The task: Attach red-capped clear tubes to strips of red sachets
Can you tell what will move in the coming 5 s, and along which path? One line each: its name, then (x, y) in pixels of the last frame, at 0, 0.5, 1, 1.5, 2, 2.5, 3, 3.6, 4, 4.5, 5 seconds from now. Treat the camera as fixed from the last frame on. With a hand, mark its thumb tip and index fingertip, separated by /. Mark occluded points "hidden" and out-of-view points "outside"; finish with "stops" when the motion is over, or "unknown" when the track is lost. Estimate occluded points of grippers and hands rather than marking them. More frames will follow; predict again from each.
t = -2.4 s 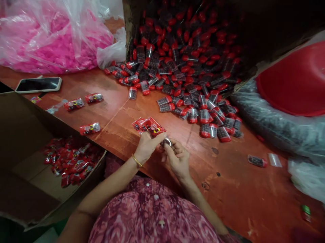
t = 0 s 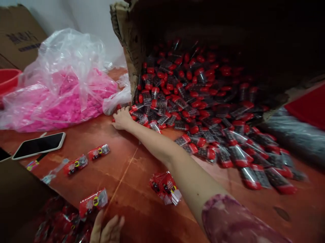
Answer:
bunch of red-capped clear tubes: (122, 113) (162, 149) (196, 167) (208, 185) hidden hidden hidden hidden hidden hidden hidden
red-capped clear tube: hidden hidden (186, 176) (192, 188) (201, 199) (201, 199) (195, 196) (202, 208) outside outside outside
red printed sachet sleeve: hidden hidden hidden hidden (183, 202) (180, 228) (186, 231) (181, 222) (197, 238) outside (200, 230)
right hand: (110, 124)/(117, 116) (151, 153)/(147, 143) (193, 167)/(179, 155) (198, 206)/(189, 197) (193, 211)/(185, 210) (189, 229)/outside (203, 195)/(191, 186) (201, 200)/(188, 193) outside outside outside/(206, 239)

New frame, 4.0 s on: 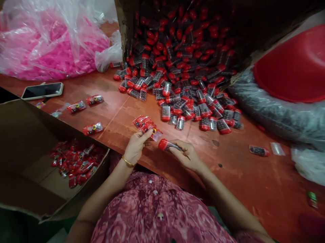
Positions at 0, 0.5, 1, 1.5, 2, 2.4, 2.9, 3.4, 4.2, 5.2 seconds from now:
red-capped clear tube: (169, 146) (168, 145) (162, 136) (156, 134) (151, 131) (125, 132) (95, 133) stops
red printed sachet sleeve: (152, 132) (153, 135) (154, 128) (148, 124) (148, 128) (125, 129) (95, 131) stops
red-capped clear tube: (180, 123) (180, 123) (180, 123) (180, 123) (180, 123) (180, 124) (179, 134) (183, 134) (181, 134) (172, 145)
red printed sachet sleeve: hidden hidden hidden hidden hidden hidden hidden (153, 123) (159, 128) (163, 129)
left hand: (155, 130)/(153, 134) (157, 133)/(155, 135) (161, 132)/(158, 133) (156, 128)/(159, 130) (156, 132)/(159, 138) (96, 120)/(112, 118) (148, 125)/(147, 124) (154, 128)/(151, 121) (159, 124)/(155, 131) (168, 133)/(165, 132)
right hand: (170, 148)/(166, 149) (166, 146)/(165, 149) (164, 139)/(160, 142) (162, 141)/(159, 140) (155, 135)/(157, 141) (179, 128)/(181, 120) (176, 139)/(179, 131) (159, 125)/(156, 131) (180, 137)/(186, 131) (177, 142)/(170, 155)

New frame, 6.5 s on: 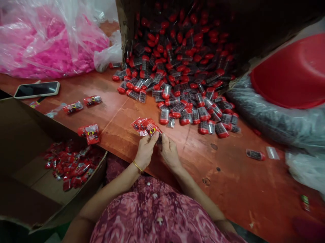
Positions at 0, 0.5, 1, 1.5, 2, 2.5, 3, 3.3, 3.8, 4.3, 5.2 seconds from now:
red-capped clear tube: (158, 136) (152, 136) (147, 132) (139, 132) hidden hidden hidden hidden hidden hidden hidden
red printed sachet sleeve: (153, 129) (147, 129) (146, 126) (137, 129) hidden hidden hidden hidden hidden hidden hidden
red-capped clear tube: hidden hidden hidden hidden (169, 133) (173, 134) (179, 136) (179, 136) (174, 139) (177, 146) (170, 139)
left hand: (158, 132)/(160, 136) (153, 129)/(155, 136) (155, 132)/(158, 133) (143, 130)/(149, 133) (125, 118)/(129, 119) (146, 126)/(147, 125) (152, 129)/(154, 133) (156, 134)/(153, 133) (157, 131)/(153, 134) (158, 130)/(155, 132) (167, 135)/(161, 132)
right hand: (164, 134)/(159, 144) (159, 136)/(155, 142) (154, 140)/(154, 140) (146, 135)/(149, 137) (164, 137)/(165, 128) (163, 138)/(161, 133) (159, 129)/(159, 138) (155, 136)/(151, 141) (180, 139)/(173, 134) (177, 149)/(176, 144) (169, 142)/(169, 138)

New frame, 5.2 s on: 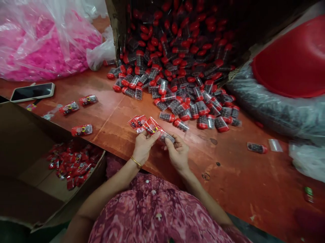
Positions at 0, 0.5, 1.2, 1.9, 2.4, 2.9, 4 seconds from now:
red-capped clear tube: (165, 136) (157, 132) (63, 123) stops
red printed sachet sleeve: (153, 127) (153, 126) (63, 123) stops
red-capped clear tube: (181, 126) (181, 126) (173, 130) (175, 131) (175, 131) (174, 131) (163, 137)
red printed sachet sleeve: hidden hidden hidden (149, 121) (154, 130) (153, 129) (154, 127)
left hand: (162, 132)/(157, 130) (159, 129)/(157, 132) (148, 125)/(143, 119) (152, 127)/(150, 119) (154, 129)/(153, 131) (152, 125)/(150, 130) (163, 131)/(160, 134)
right hand: (165, 139)/(165, 135) (159, 139)/(159, 137) (173, 134)/(174, 127) (154, 126)/(151, 128) (157, 130)/(154, 135) (177, 135)/(176, 130) (169, 137)/(163, 136)

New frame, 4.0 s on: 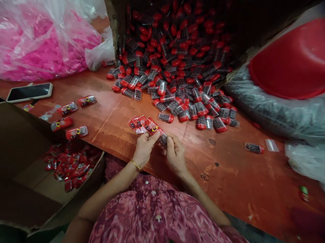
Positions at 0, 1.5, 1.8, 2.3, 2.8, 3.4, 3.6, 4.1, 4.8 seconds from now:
red-capped clear tube: (162, 138) (152, 135) (152, 137) (154, 136) (152, 135) (165, 134) (172, 140) stops
red printed sachet sleeve: (153, 128) (143, 125) (146, 122) (149, 122) (145, 122) (163, 132) (170, 139) stops
left hand: (162, 132)/(159, 135) (148, 128)/(154, 131) (152, 128)/(157, 130) (145, 126)/(154, 133) (153, 126)/(155, 129) (162, 138)/(163, 136) (168, 143)/(169, 138) (162, 144)/(166, 140) (163, 146)/(163, 129)
right hand: (168, 137)/(162, 137) (159, 136)/(160, 137) (153, 139)/(152, 139) (156, 138)/(155, 138) (154, 141)/(151, 139) (167, 141)/(166, 132) (167, 142)/(165, 139) (165, 144)/(165, 143) (162, 143)/(163, 143)

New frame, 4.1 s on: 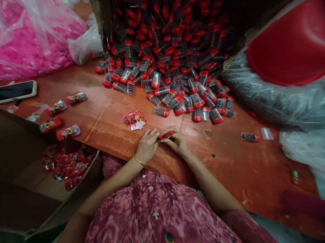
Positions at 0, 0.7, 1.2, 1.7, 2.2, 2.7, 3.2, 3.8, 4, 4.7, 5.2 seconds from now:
red-capped clear tube: (168, 136) (167, 135) (167, 131) (168, 132) (169, 133) (168, 133) (169, 133) (158, 132) (158, 134) (158, 137) (169, 125)
red printed sachet sleeve: (167, 134) (166, 133) (165, 129) (166, 130) (167, 130) (167, 131) (168, 131) (154, 123) (155, 126) (151, 117) (149, 122)
left hand: (158, 139)/(162, 134) (159, 141)/(159, 124) (164, 135)/(166, 129) (166, 137)/(166, 129) (166, 136)/(166, 129) (165, 136)/(165, 131) (164, 136)/(166, 132) (157, 127)/(157, 132) (154, 124)/(153, 133) (155, 115)/(152, 123) (155, 119)/(152, 121)
right hand: (161, 140)/(161, 138) (157, 138)/(159, 138) (172, 134)/(165, 131) (172, 135)/(169, 135) (170, 135)/(165, 129) (167, 137)/(164, 132) (167, 136)/(164, 135) (161, 139)/(159, 139) (161, 141)/(159, 141) (160, 143)/(158, 142) (170, 132)/(170, 132)

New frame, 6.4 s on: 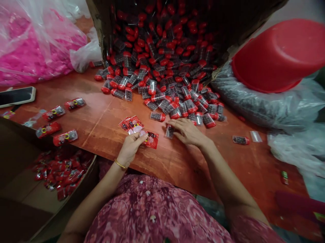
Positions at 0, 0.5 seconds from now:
red-capped clear tube: (170, 130) (177, 141)
right hand: (175, 131)/(167, 124) (175, 142)/(179, 139)

